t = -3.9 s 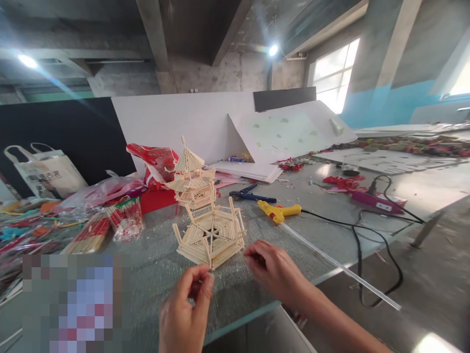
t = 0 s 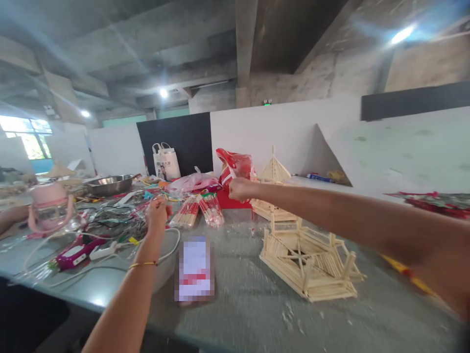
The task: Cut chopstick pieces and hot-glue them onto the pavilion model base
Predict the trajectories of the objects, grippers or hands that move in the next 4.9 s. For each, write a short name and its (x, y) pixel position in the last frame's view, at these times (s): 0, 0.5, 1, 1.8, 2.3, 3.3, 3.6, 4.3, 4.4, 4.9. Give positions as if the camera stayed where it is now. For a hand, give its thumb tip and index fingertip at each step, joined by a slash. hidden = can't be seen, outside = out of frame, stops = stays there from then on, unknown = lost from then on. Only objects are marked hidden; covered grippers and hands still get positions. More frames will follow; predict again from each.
short wooden chopstick piece: hidden hidden hidden (281, 231) (276, 239) (280, 219) (276, 221) (271, 287) (273, 289) (279, 287)
left hand: (166, 199)/(166, 201) (164, 205)/(165, 204) (177, 202)/(176, 205) (290, 235)/(280, 227) (284, 242)/(279, 235) (294, 226)/(282, 221) (284, 228)/(281, 234) (280, 290)/(271, 287) (280, 289)/(274, 289) (285, 291)/(286, 295)

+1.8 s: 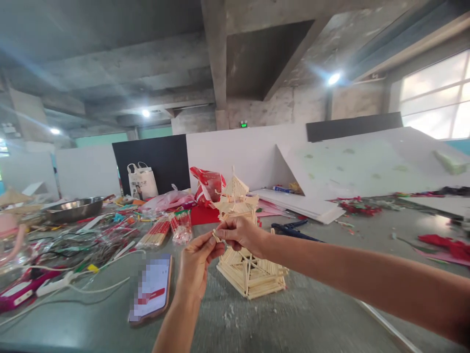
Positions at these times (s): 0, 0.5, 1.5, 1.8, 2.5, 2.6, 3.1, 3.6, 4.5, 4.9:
short wooden chopstick piece: (216, 236) (217, 243) (214, 226) (209, 228) (210, 286) (211, 287) (215, 284) (220, 289) stops
left hand: (220, 239)/(218, 233) (221, 245)/(221, 240) (220, 230)/(217, 228) (213, 233)/(213, 238) (215, 286)/(212, 286) (214, 285)/(214, 287) (218, 286)/(221, 290) (222, 290)/(225, 289) (222, 293)/(224, 288) (222, 295)/(225, 290)
right hand: (211, 234)/(218, 236) (213, 241)/(220, 243) (212, 227)/(212, 224) (213, 226)/(213, 223) (246, 302)/(241, 310) (239, 300)/(233, 308) (217, 292)/(219, 308) (222, 297)/(227, 314) (220, 298)/(221, 316) (220, 302)/(220, 316)

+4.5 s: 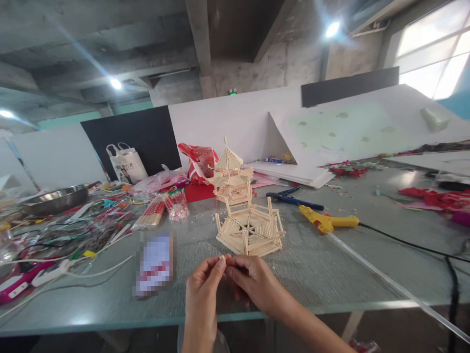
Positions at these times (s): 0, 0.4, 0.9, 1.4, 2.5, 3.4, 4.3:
short wooden chopstick piece: (222, 259) (224, 260) (225, 262) (225, 266) (225, 279) (225, 280) (220, 279)
left hand: (226, 262)/(227, 257) (225, 263)/(228, 258) (225, 264)/(228, 260) (226, 266)/(230, 264) (230, 281)/(227, 281) (230, 281)/(227, 284) (215, 269)/(215, 280)
right hand: (223, 266)/(226, 281) (224, 269)/(225, 281) (226, 270)/(226, 282) (226, 274)/(227, 284) (232, 287)/(233, 297) (233, 291)/(232, 301) (234, 272)/(231, 293)

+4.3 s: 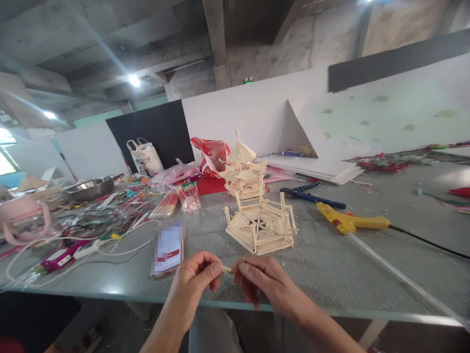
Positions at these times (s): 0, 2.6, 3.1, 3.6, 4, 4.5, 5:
short wooden chopstick piece: (226, 270) hidden hidden (216, 244) (204, 253) (209, 247) (209, 244)
dark blue cutting pliers: (307, 196) (307, 196) (313, 182) (367, 251) (264, 283) (255, 277) (257, 273)
right hand: (240, 265)/(237, 285) (304, 192)/(307, 191) (311, 177)/(318, 178) (356, 296)/(345, 285) (272, 316)/(272, 307) (261, 302)/(259, 291) (264, 294)/(263, 290)

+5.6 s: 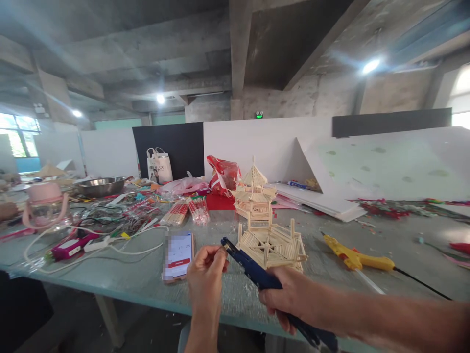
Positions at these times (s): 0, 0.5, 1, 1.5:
dark blue cutting pliers: (268, 283) (271, 280) (269, 278) (260, 276)
right hand: (269, 302)/(268, 304) (273, 298)/(270, 298) (273, 298)/(272, 298) (260, 292)/(262, 294)

